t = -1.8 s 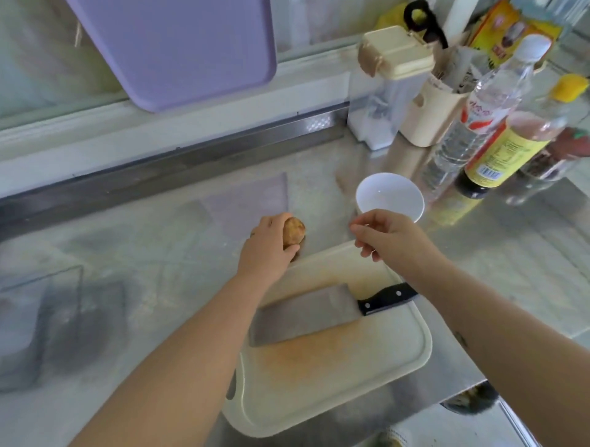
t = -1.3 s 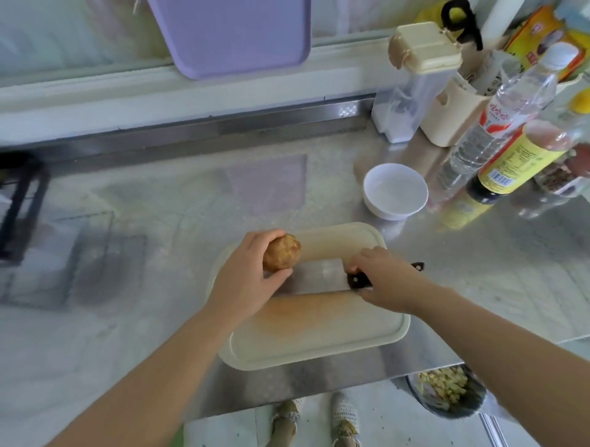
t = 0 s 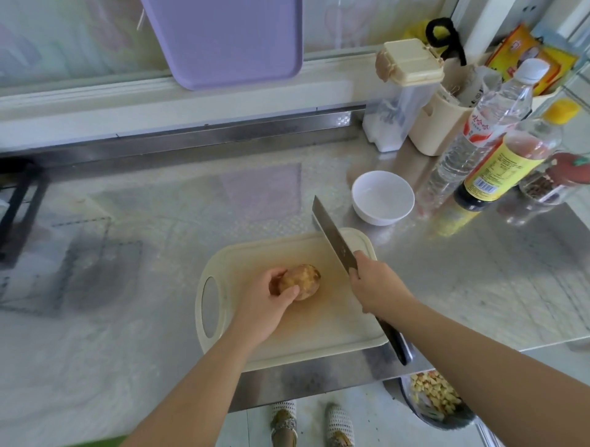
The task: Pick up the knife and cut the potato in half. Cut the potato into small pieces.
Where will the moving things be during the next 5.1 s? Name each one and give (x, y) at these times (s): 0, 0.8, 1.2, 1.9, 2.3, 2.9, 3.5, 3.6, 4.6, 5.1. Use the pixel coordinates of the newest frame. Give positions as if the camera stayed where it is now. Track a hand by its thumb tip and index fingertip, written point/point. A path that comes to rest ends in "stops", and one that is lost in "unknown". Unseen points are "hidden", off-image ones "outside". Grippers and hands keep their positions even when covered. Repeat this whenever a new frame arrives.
cleaver with black handle: (352, 264) (324, 296) (311, 286) (311, 284) (311, 290) (356, 245) (363, 260) (359, 263) (335, 288) (323, 286)
small brown potato: (299, 281) (294, 287) (298, 281) (300, 282) (283, 277) (312, 279) (323, 265) (320, 268) (309, 281) (310, 277)
left hand: (298, 288)/(291, 271) (303, 287)/(290, 276) (299, 290)/(291, 277) (310, 297)/(295, 269) (267, 294)/(262, 265) (325, 264)/(314, 252) (343, 279)/(327, 255) (339, 283)/(320, 258) (313, 285)/(303, 274) (312, 286)/(302, 275)
right hand: (355, 268)/(356, 273) (337, 309)/(330, 303) (322, 301)/(320, 300) (318, 300)/(318, 302) (315, 296)/(317, 297) (360, 254)/(365, 268) (365, 266)/(371, 280) (362, 270)/(367, 283) (342, 298)/(340, 298) (333, 301)/(330, 297)

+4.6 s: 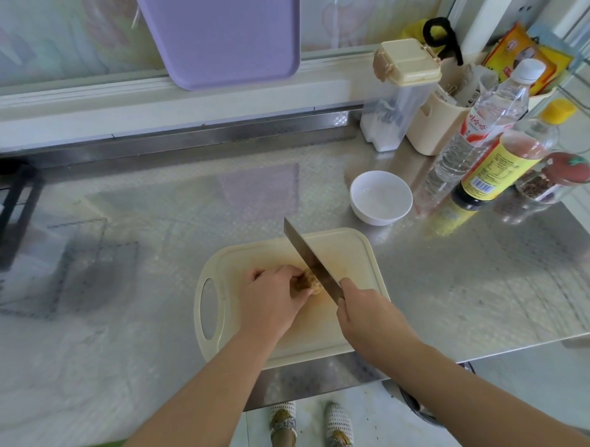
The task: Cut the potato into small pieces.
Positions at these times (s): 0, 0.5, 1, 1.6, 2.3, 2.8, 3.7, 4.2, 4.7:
cleaver with black handle: (334, 289) (322, 287) (336, 281) (356, 270) (362, 280) (378, 268) (350, 291) (343, 293) (347, 284)
small brown potato: (308, 282) (309, 278) (293, 273) (340, 249) (343, 262) (306, 202) (321, 277) stops
left hand: (312, 286)/(302, 275) (311, 287)/(301, 276) (306, 280)/(292, 266) (250, 228)/(252, 219) (349, 274)/(355, 250) (320, 216)/(317, 192) (319, 281)/(314, 267) (321, 281)/(318, 273) (323, 289)/(320, 273)
right hand: (342, 299)/(339, 299) (332, 302)/(329, 298) (348, 291)/(342, 285) (360, 281)/(356, 278) (388, 288)/(360, 276) (391, 281)/(377, 269) (357, 299)/(356, 300) (350, 306)/(347, 306) (349, 288)/(348, 294)

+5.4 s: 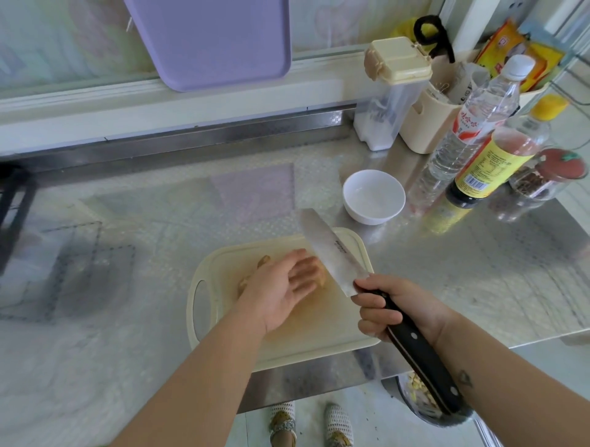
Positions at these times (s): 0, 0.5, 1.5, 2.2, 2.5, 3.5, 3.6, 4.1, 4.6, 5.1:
cleaver with black handle: (361, 289) (380, 278) (361, 286) (353, 291) (350, 293) (360, 283) (359, 284) (352, 291) (340, 287) (356, 284)
small brown potato: (317, 275) (306, 268) (318, 279) stops
left hand: (300, 255)/(313, 256) (309, 274)/(315, 254) (320, 281)/(315, 260) (327, 281)/(318, 269) (328, 280)/(319, 273) (328, 284)/(320, 273) (326, 287)/(318, 273) (324, 282)/(316, 276) (325, 281)/(317, 274) (322, 283)/(319, 266)
right hand: (352, 286)/(373, 296) (369, 277)/(383, 283) (366, 290)/(367, 300) (361, 299)/(357, 295) (359, 301)/(357, 301) (363, 289)/(366, 299) (362, 290)/(366, 299) (354, 296)/(353, 299) (343, 290)/(343, 296) (359, 290)/(363, 297)

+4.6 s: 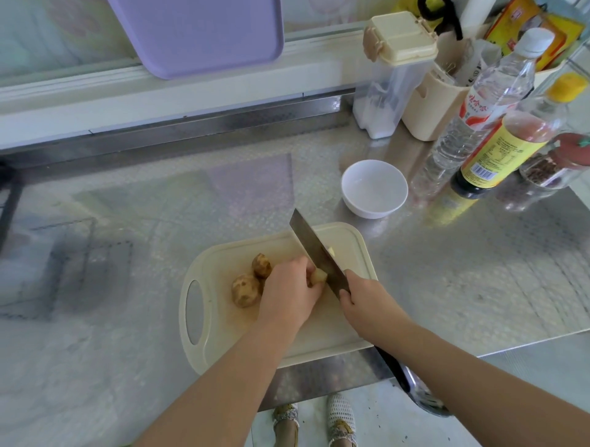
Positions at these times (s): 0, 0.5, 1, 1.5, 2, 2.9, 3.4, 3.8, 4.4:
cleaver with black handle: (338, 284) (355, 281) (347, 287) (337, 282) (341, 277) (341, 283) (333, 283) (324, 276) (339, 281)
small brown potato: (316, 277) (316, 276) (314, 276) (316, 276) (310, 273) (309, 275) (310, 276) (309, 277) (302, 275)
left hand: (323, 278)/(315, 271) (320, 281)/(317, 262) (320, 278)/(316, 270) (319, 279)/(314, 275) (315, 277)/(313, 268) (309, 276)/(304, 270) (310, 275)/(305, 271) (310, 276)/(305, 273) (307, 280)/(301, 266)
right hand: (342, 288)/(342, 293) (359, 288)/(363, 295) (350, 292)/(352, 301) (340, 287)/(339, 290) (347, 284)/(346, 283) (342, 287)/(344, 293) (337, 286)/(334, 288) (329, 283)/(328, 287) (342, 287)/(344, 294)

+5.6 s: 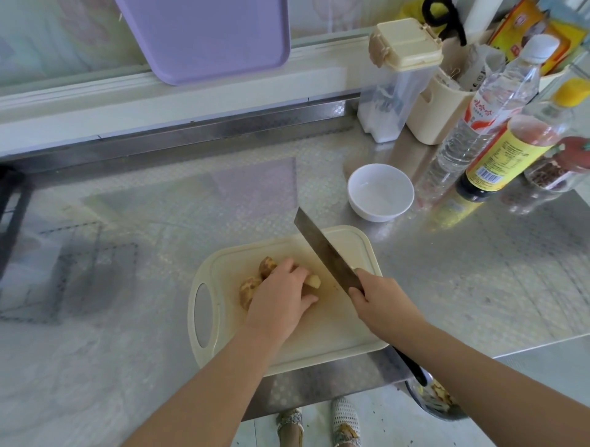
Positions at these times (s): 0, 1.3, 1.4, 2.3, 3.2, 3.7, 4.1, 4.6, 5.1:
cleaver with black handle: (349, 281) (346, 300) (345, 300) (350, 285) (334, 290) (339, 281) (342, 291) (337, 294) (329, 294)
small brown potato: (312, 281) (322, 293) (321, 293) (310, 280) stops
left hand: (319, 294)/(312, 273) (324, 288)/(319, 289) (323, 288)/(320, 289) (315, 278)/(314, 274) (310, 278)/(307, 275) (311, 279)/(311, 273) (310, 284)/(310, 273) (315, 281)/(312, 277) (312, 280)/(312, 279)
right hand: (352, 287)/(353, 293) (349, 308)/(350, 317) (349, 309)/(350, 317) (353, 291)/(353, 296) (336, 296)/(336, 299) (341, 288)/(341, 291) (345, 297)/(346, 304) (338, 300)/(338, 305) (331, 301)/(331, 305)

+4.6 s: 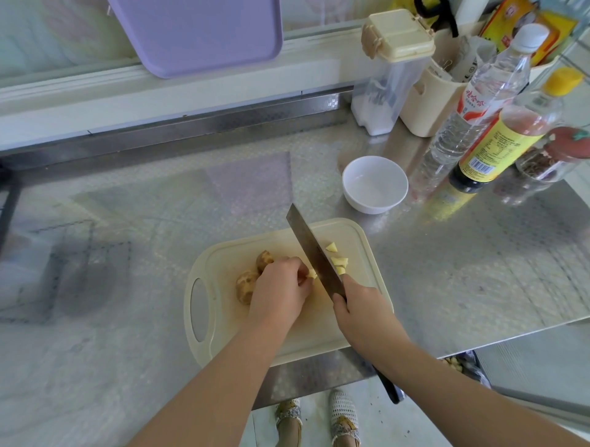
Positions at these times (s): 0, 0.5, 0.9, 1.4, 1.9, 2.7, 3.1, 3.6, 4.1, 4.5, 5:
cleaver with black handle: (334, 287) (325, 287) (330, 277) (341, 284) (333, 287) (328, 289) (342, 292) (372, 263) (370, 274) (366, 277) (335, 281)
small brown potato: (310, 274) (307, 276) (303, 274) (311, 279) (311, 279) (307, 281) (314, 274) (340, 267) (344, 255) (344, 252) (340, 254)
left hand: (311, 274)/(308, 271) (309, 273)/(308, 272) (307, 279)/(310, 269) (312, 282)/(314, 270) (315, 280)/(306, 276) (314, 283)/(307, 279) (319, 273)/(312, 273) (287, 246)/(289, 235) (347, 275)/(357, 270) (342, 254)/(349, 256) (269, 255)/(267, 257)
right hand: (335, 293)/(335, 297) (327, 294)/(327, 297) (333, 282)/(331, 283) (342, 290)/(343, 296) (335, 295)/(335, 297) (340, 301)/(334, 299) (347, 303)/(344, 301) (368, 273)/(368, 258) (380, 282)/(372, 275) (375, 285)/(368, 278) (333, 287)/(331, 282)

